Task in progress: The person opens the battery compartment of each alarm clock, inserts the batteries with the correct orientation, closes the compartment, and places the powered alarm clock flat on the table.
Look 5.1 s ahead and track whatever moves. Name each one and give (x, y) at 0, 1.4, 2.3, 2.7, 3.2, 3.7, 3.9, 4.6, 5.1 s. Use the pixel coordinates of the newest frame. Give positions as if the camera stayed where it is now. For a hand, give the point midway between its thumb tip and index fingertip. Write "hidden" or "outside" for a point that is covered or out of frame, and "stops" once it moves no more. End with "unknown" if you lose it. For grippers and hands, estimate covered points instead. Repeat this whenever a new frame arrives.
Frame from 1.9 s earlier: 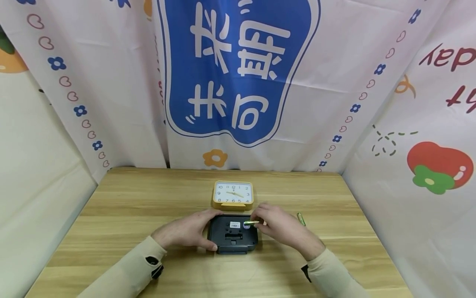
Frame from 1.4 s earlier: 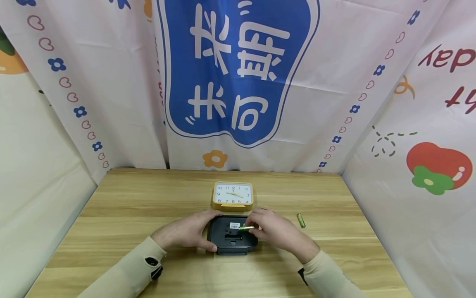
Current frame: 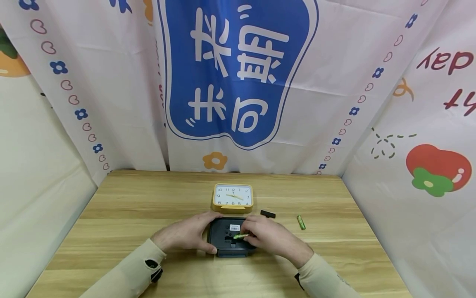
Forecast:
green AA battery: (241, 236) (237, 239) (233, 239) stops

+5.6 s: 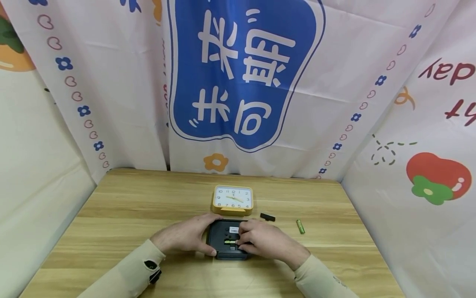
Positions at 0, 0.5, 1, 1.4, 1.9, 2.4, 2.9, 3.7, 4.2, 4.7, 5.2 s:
black battery cover: (268, 217) (268, 217) (267, 216) (266, 216) (266, 217) (265, 217) (263, 217) (257, 217) (254, 223) (247, 232) (240, 237)
right hand: (232, 247) (232, 245) (240, 227) (255, 215) (262, 220) (264, 220) (262, 220) (257, 220) (253, 224) (248, 230) (242, 238)

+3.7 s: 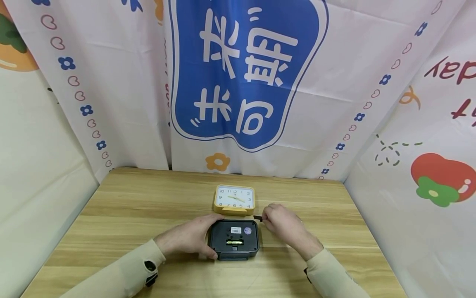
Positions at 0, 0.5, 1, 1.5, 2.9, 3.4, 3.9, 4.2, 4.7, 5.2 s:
black battery cover: (259, 218) (255, 223) (249, 232) (241, 237) (234, 242) stops
right hand: (259, 221) (255, 224) (249, 231) (243, 238) (234, 244) (233, 244) (232, 246) (232, 247) (233, 241) (233, 239)

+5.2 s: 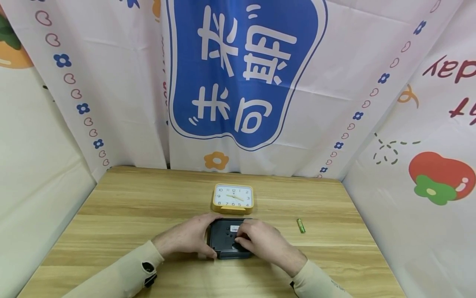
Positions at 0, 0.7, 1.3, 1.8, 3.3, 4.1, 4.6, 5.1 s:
blue alarm clock: (233, 238) (235, 236) (234, 220) (236, 218) (232, 203) (228, 195) (230, 197) (233, 197)
black battery cover: (233, 242) (235, 243) (235, 226) (237, 224) hidden hidden hidden hidden
left hand: (215, 236) (215, 233) (211, 222) (214, 220) (210, 205) (215, 211) (223, 216) (223, 219)
right hand: (232, 238) (241, 214) (243, 206) (245, 203) (249, 192) (243, 194) (237, 197) (240, 197)

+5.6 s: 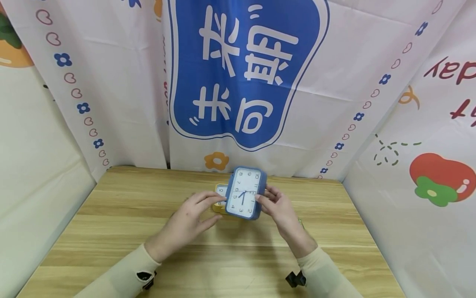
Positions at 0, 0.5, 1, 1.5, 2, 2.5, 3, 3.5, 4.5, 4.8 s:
blue alarm clock: (245, 193) (256, 192) (266, 192) (275, 194) (280, 195) (284, 196) stops
left hand: (216, 209) (208, 198) (204, 197) (202, 199) (203, 200) (202, 201) (203, 202) (204, 203) (213, 199) (217, 199)
right hand: (253, 190) (261, 185) (267, 184) (272, 185) (276, 186) (279, 186) (280, 189) (280, 189) (261, 189) (254, 195)

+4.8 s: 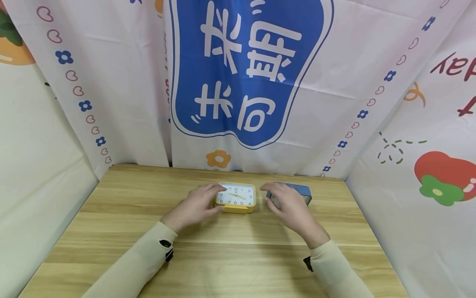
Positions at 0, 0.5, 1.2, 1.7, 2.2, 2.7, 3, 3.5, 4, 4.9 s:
yellow alarm clock: (236, 197) (236, 197) (237, 198) (235, 199) (232, 203) (232, 210) (233, 215) (232, 213) (233, 211) (233, 209)
left hand: (219, 198) (227, 198) (227, 197) (225, 197) (221, 202) (218, 208) (219, 212) (221, 211) (229, 211) (225, 208)
right hand: (256, 193) (245, 203) (243, 206) (244, 203) (247, 198) (245, 199) (242, 204) (242, 203) (239, 201) (240, 196)

